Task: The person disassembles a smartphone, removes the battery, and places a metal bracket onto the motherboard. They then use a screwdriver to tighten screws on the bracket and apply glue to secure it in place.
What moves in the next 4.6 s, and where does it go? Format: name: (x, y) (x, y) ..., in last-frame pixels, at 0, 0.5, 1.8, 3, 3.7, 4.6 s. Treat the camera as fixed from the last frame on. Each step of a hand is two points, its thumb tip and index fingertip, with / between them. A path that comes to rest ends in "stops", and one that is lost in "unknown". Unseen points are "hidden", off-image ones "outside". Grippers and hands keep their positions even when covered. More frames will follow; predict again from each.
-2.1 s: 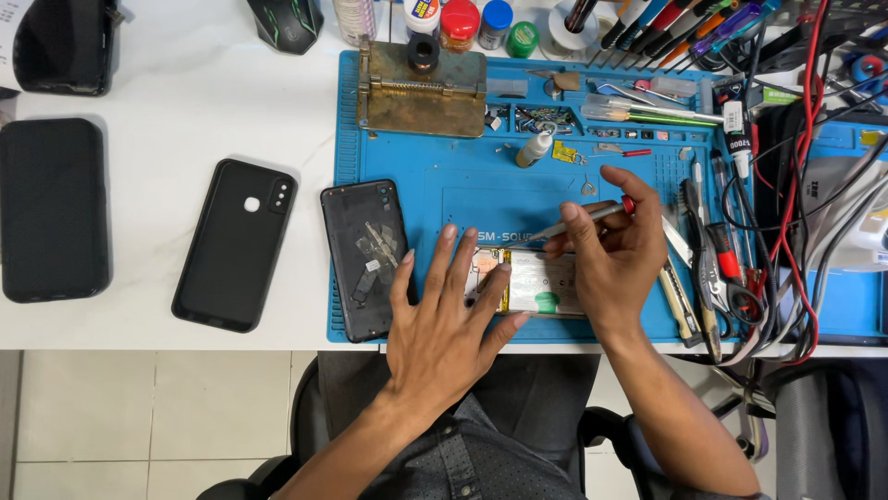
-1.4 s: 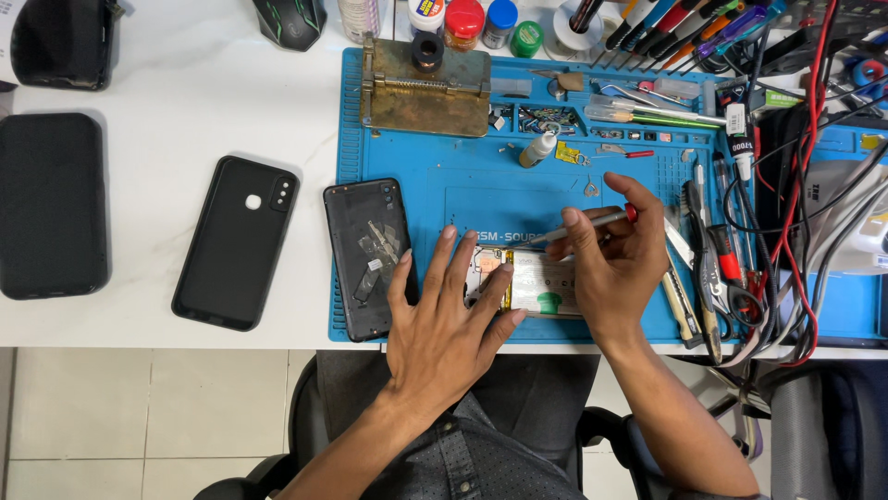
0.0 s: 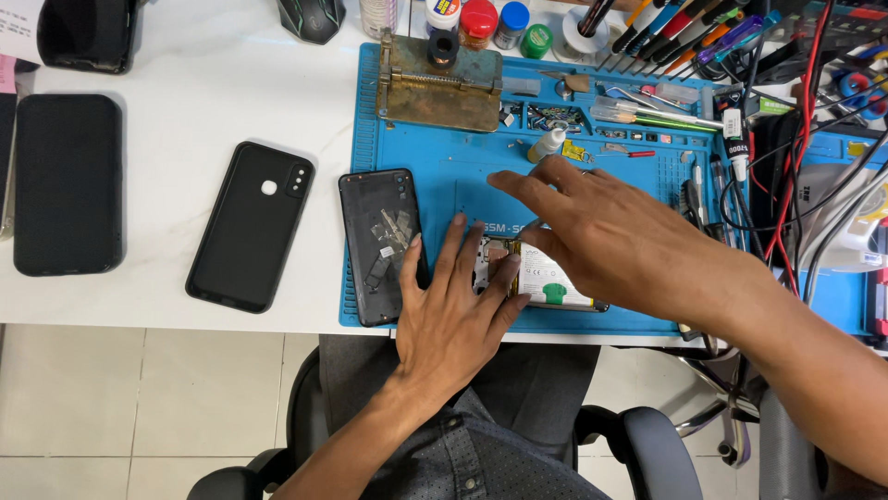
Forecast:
silver precision screwdriver with red cap: hidden (530, 228) (511, 231) (500, 231) (535, 172) (540, 203)
left hand: (528, 293)/(514, 258) (525, 294)/(512, 261) (506, 286)/(500, 266) (504, 288)/(494, 271) (503, 287)/(495, 265) (477, 296)/(473, 287)
right hand: (526, 236)/(491, 184) (531, 224)/(502, 191) (525, 236)/(517, 229) (504, 223)/(473, 186) (531, 170)/(545, 109) (548, 193)/(561, 145)

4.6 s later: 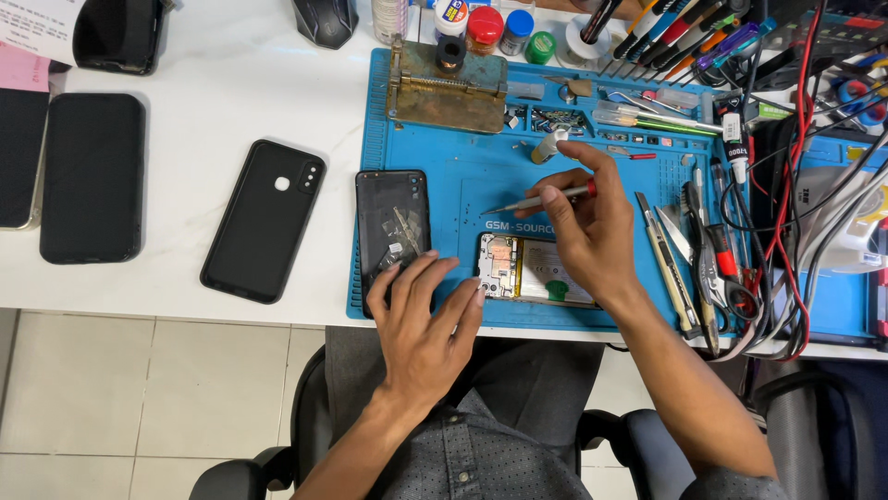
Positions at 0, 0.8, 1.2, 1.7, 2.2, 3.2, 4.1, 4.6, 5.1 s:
silver precision screwdriver with red cap: (541, 200) (562, 264) (554, 274) (543, 277) hidden hidden (545, 232) (554, 282) (559, 285)
left hand: (480, 289)/(476, 281) (499, 294)/(486, 271) (497, 294)/(486, 269) (493, 293)/(485, 268) (486, 296)/(482, 276) (480, 316)/(481, 300) stops
right hand: (549, 190)/(562, 144) (576, 251)/(591, 216) (563, 265)/(575, 236) (535, 273)/(523, 247) (489, 260)/(499, 253) (505, 273)/(482, 219) (546, 231)/(564, 175) (557, 280)/(578, 231) (563, 285)/(586, 237)

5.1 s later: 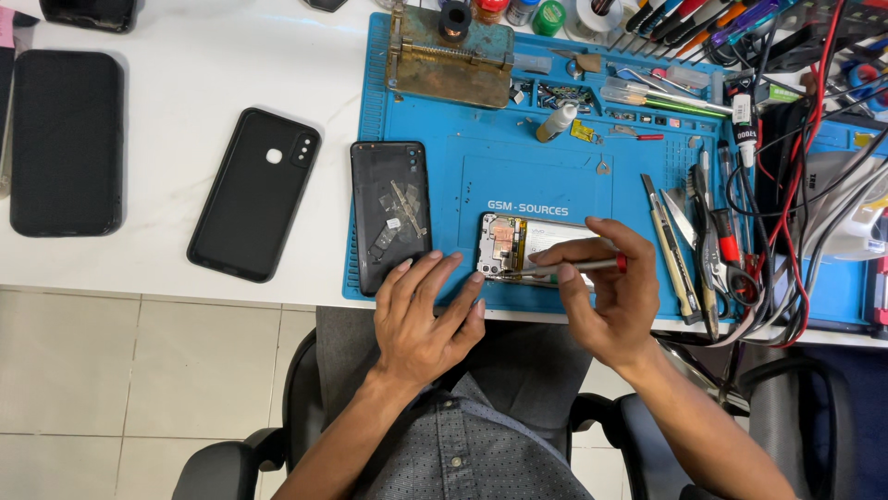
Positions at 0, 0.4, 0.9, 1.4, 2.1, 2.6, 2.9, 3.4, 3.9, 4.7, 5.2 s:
silver precision screwdriver with red cap: (563, 268) (561, 272) (562, 272) (560, 271) (561, 270) hidden hidden hidden (522, 182) (559, 281) (547, 282)
right hand: (567, 268)/(594, 219) (565, 277)/(596, 230) (569, 274)/(597, 230) (564, 272)/(592, 228) (567, 273)/(597, 229) (525, 286)/(512, 280) (497, 268)/(499, 253) (516, 274)/(485, 239) (514, 181)/(525, 123) (547, 279)/(579, 240) (543, 284)/(563, 261)

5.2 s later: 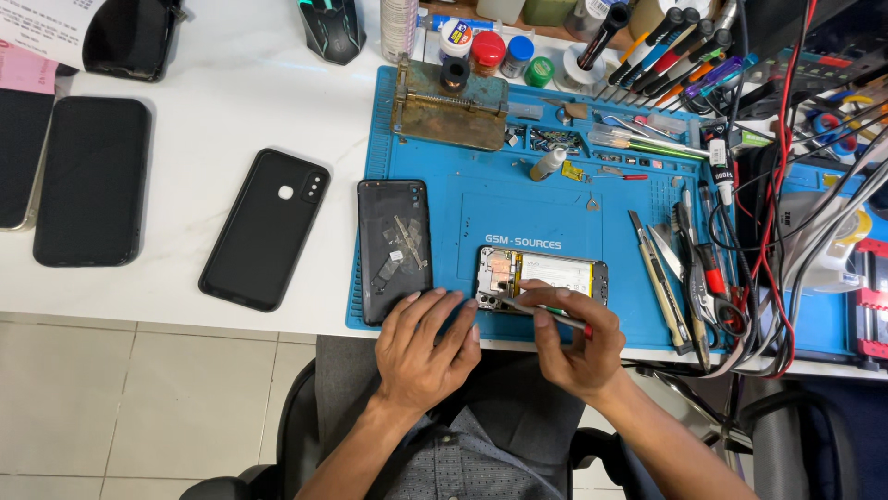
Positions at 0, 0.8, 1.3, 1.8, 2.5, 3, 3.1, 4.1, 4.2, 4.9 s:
silver precision screwdriver with red cap: (541, 311) (513, 293) (496, 281) (515, 218) (550, 297) (544, 321) (544, 321) hidden hidden hidden
right hand: (537, 313)/(556, 292) (489, 294)/(446, 240) (496, 291)/(453, 239) (505, 216)/(512, 166) (546, 298)/(572, 257) (534, 325)/(556, 304) (535, 325)/(557, 304) (483, 299)/(490, 283) (508, 307)/(452, 261) (498, 303)/(469, 279)

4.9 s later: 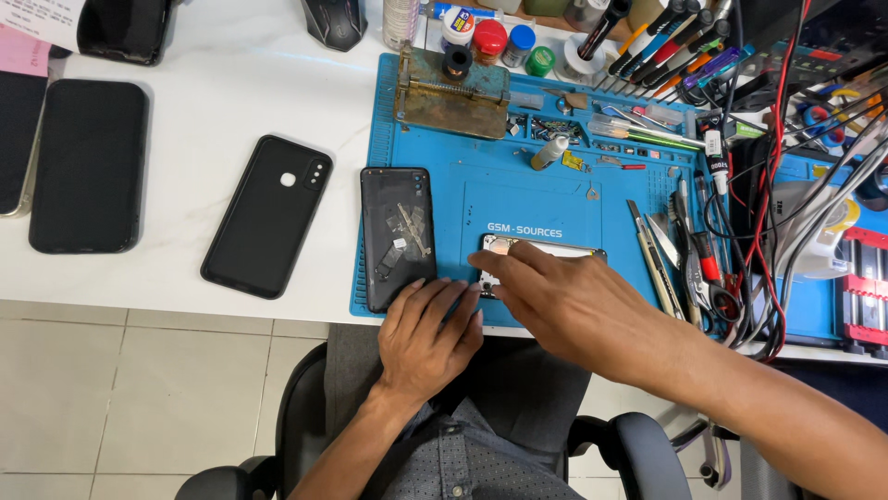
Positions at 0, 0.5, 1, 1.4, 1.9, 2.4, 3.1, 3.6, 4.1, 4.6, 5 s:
silver precision screwdriver with red cap: hidden (527, 181) (530, 192) (557, 246) (554, 245) (554, 246) (553, 246) (525, 242) (516, 244) (508, 246) (509, 245)
left hand: (476, 311)/(476, 292) (481, 311)/(482, 286) (480, 311)/(483, 288) (481, 303)/(482, 280) (476, 277)/(485, 250) (476, 279)/(488, 254) (474, 270)/(481, 255) (471, 286)/(480, 263) stops
right hand: (504, 288)/(476, 263) (541, 173)/(552, 128) (542, 182)/(552, 139) (572, 235)/(591, 196) (567, 238)/(585, 204) (569, 240)/(586, 206) (567, 243)/(586, 208) (533, 251)/(486, 218) (495, 241)/(491, 220) (521, 251)/(469, 204) (503, 249)/(462, 188)

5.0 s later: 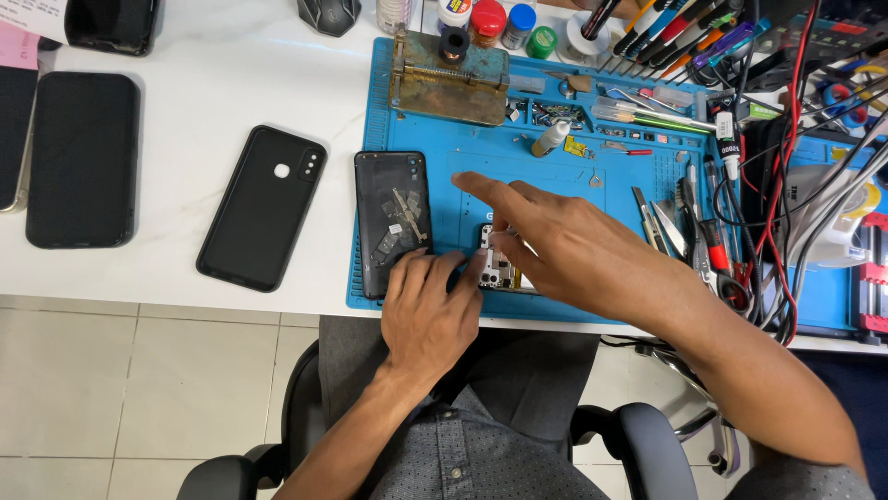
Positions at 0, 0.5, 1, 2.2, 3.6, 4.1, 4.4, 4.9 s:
silver precision screwdriver with red cap: (505, 236) (533, 162) (536, 175) (550, 206) hidden hidden (533, 203) (625, 233)
right hand: (499, 240)/(457, 178) (527, 157)/(550, 98) (540, 169)/(564, 108) (561, 200)/(579, 150) (493, 198)/(489, 180) (498, 202)/(472, 171) (521, 208)/(516, 144) (639, 223)/(673, 194)

